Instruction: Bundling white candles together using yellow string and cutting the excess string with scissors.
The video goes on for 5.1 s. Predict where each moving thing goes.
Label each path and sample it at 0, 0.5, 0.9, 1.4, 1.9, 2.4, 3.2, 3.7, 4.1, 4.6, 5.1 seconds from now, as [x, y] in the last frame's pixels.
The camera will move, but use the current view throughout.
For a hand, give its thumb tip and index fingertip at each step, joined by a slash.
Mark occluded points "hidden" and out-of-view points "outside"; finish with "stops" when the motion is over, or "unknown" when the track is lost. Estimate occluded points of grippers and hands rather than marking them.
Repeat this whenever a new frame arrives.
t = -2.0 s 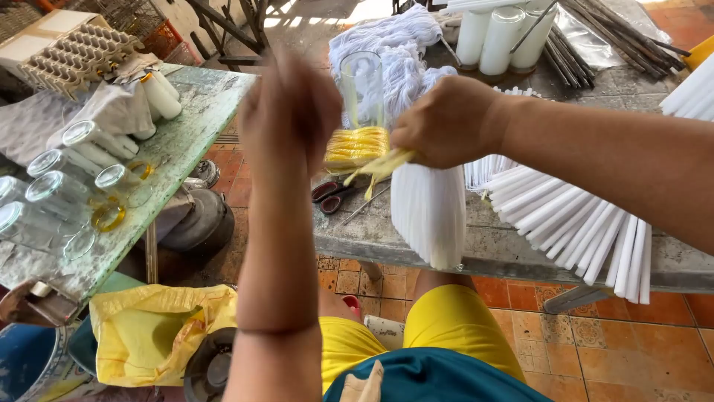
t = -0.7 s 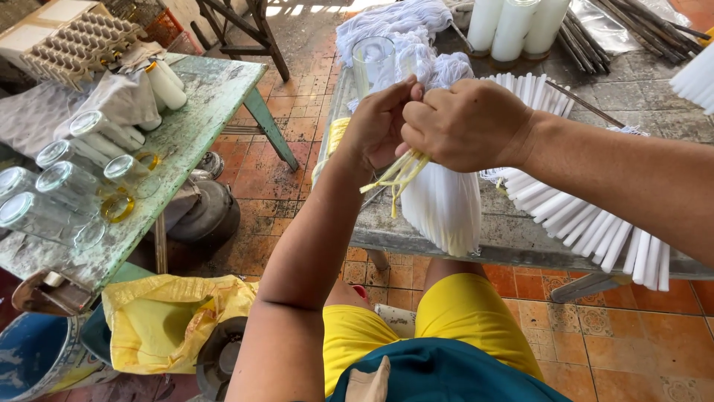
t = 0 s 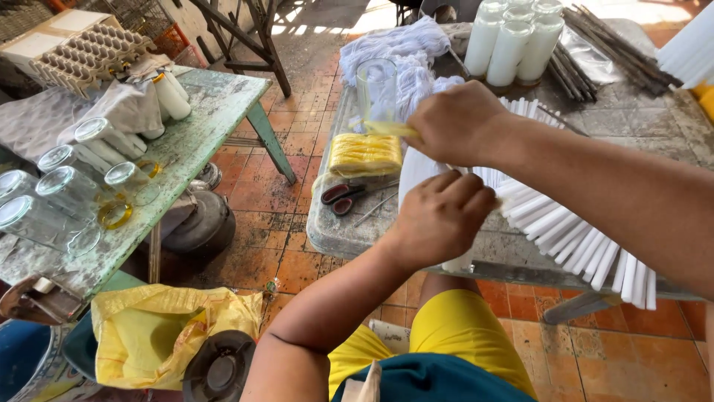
bagged bundle of white candles with yellow tie: [426, 179] [445, 203] [453, 206] [439, 195] [446, 198] [446, 199] [443, 196] [439, 198] [438, 198] stops
left hand: [491, 195]/[487, 202] [324, 95]/[351, 112] [473, 117]/[489, 124] [406, 140]/[416, 153] [453, 155]/[458, 151] [450, 151]/[459, 144] [428, 157]/[440, 157] [436, 154]/[443, 153] [432, 149]/[425, 147] [438, 160]/[426, 164] [436, 155]/[434, 157]
right hand: [406, 132]/[434, 135] [420, 142]/[439, 145] [412, 153]/[429, 157] [417, 143]/[427, 130] [431, 143]/[446, 120] [483, 173]/[492, 167] [452, 153]/[469, 127] [449, 151]/[465, 110] [450, 152]/[489, 100] [449, 156]/[462, 147] [437, 156]/[448, 164]

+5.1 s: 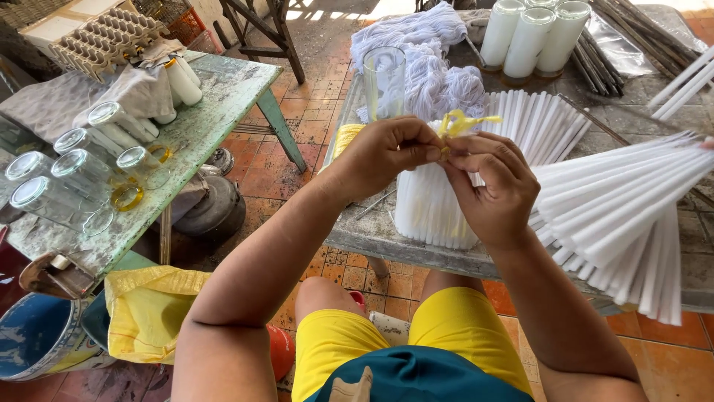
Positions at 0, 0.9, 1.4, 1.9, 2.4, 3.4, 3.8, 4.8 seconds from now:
left hand: [440, 151]/[437, 153] [439, 144]/[427, 154] [441, 151]/[430, 149] [435, 122]/[430, 124] [435, 153]/[422, 157] [354, 171]/[365, 182] [403, 171]/[394, 133] [441, 151]/[447, 151]
right hand: [439, 153]/[451, 162] [429, 168]/[471, 150] [449, 148]/[458, 162] [458, 158]/[455, 167] [460, 160]/[470, 151] [460, 155]/[491, 110] [458, 159]/[492, 113] [455, 156]/[520, 120]

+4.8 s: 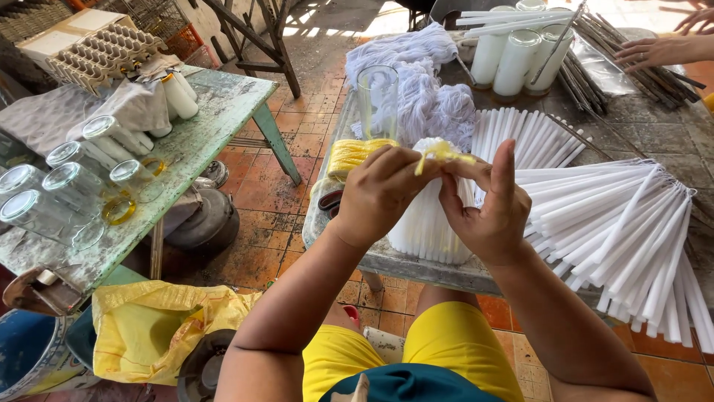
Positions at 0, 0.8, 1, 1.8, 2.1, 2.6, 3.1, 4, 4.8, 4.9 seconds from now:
bagged bundle of white candles with yellow tie: [427, 212] [426, 205] [428, 204] [432, 216] [415, 206] [414, 205] [420, 204] [428, 206] [422, 204] [422, 204]
scissors with black and red handles: [331, 199] [331, 199] [331, 199] [331, 199] [331, 199] [345, 195] [317, 252] [412, 197] [336, 209] [342, 205]
left hand: [431, 167]/[436, 167] [427, 162]/[423, 161] [411, 144]/[406, 143] [435, 188]/[446, 187] [280, 175]/[283, 180] [345, 199]/[348, 198] [340, 289]/[346, 273] [387, 230]/[409, 216] [330, 226]/[330, 208] [338, 217]/[341, 202]
right hand: [445, 171]/[505, 139] [439, 164]/[440, 163] [460, 169]/[463, 173] [437, 170]/[427, 157] [433, 172]/[430, 163] [447, 166]/[450, 161] [467, 174]/[468, 177] [460, 177]/[460, 182] [461, 184]/[463, 185] [463, 184]/[464, 184]

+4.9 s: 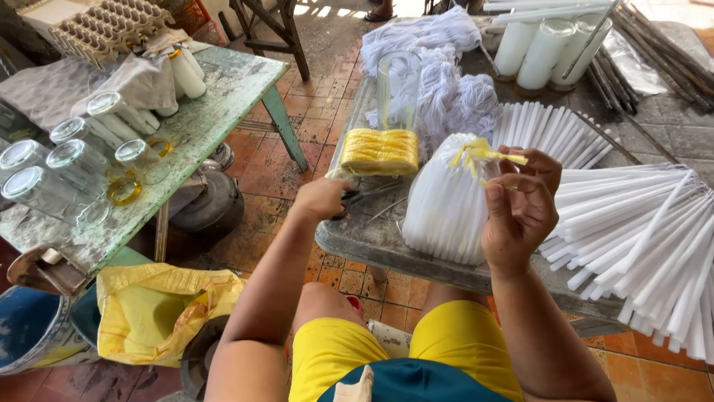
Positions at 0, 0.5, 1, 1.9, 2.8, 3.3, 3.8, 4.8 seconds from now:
bagged bundle of white candles with yellow tie: [448, 203] [453, 200] [456, 197] [453, 200] [455, 196] [454, 197] [454, 197] [513, 304]
left hand: [350, 209]/[353, 193] [464, 219]/[471, 182] [427, 169]/[430, 166] [392, 68]/[414, 69] [449, 247]/[428, 187] [448, 244]/[425, 185] [446, 246]/[425, 188] [479, 299]/[470, 241]
right hand: [496, 184]/[496, 184] [481, 206]/[487, 203] [451, 218]/[526, 156] [450, 246]/[500, 188] [543, 288]/[559, 281] unknown

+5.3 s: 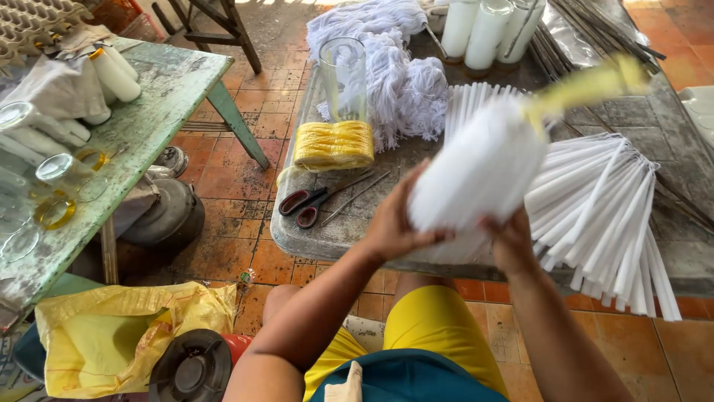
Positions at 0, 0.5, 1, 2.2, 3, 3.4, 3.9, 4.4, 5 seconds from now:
bagged bundle of white candles with yellow tie: [477, 170] [426, 85] [419, 99] stops
scissors with black and red handles: [321, 197] [321, 197] [321, 197] [321, 197] [317, 189] [368, 190] [366, 207] stops
skein of yellow plastic string: [334, 145] [334, 145] [334, 145] [334, 145] [334, 145] [334, 145] [334, 145] [330, 120] [325, 133]
thin metal rod: [356, 198] [356, 198] [356, 198] [356, 198] [356, 198] [382, 190] [399, 220] stops
loose strip of yellow plastic string: hidden hidden hidden hidden [447, 199] [474, 198] [481, 219] [395, 179] [444, 265]
left hand: [448, 235]/[422, 160] [427, 78]/[395, 73] [352, 26]/[347, 19] unknown
right hand: [493, 208]/[496, 171] [431, 108]/[459, 82] [425, 116]/[441, 80] [424, 79]/[387, 92] [449, 186]/[432, 188] [469, 197]/[453, 196] [494, 199]/[483, 198] [372, 187]/[370, 170] [425, 263]/[414, 262]

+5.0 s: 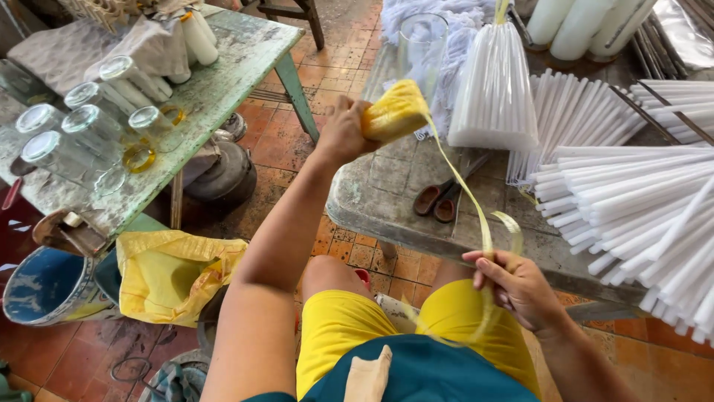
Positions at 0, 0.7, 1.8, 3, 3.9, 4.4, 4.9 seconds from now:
skein of yellow plastic string: [393, 112] [396, 134] stops
loose strip of yellow plastic string: [500, 262] [481, 248] [464, 240] [433, 208] [442, 201] [451, 196] [487, 192]
left hand: [380, 148]/[370, 108] [391, 216]/[388, 212] [452, 248]/[459, 255] [438, 215]/[440, 202] [440, 204]/[428, 200] [424, 205]/[430, 197] [447, 190]/[446, 179]
right hand: [479, 257]/[467, 254] [514, 269]/[508, 274] [491, 205]/[463, 187] [443, 205]/[444, 197] [445, 202]/[439, 199] [537, 171]/[527, 175] [606, 187]/[597, 190]

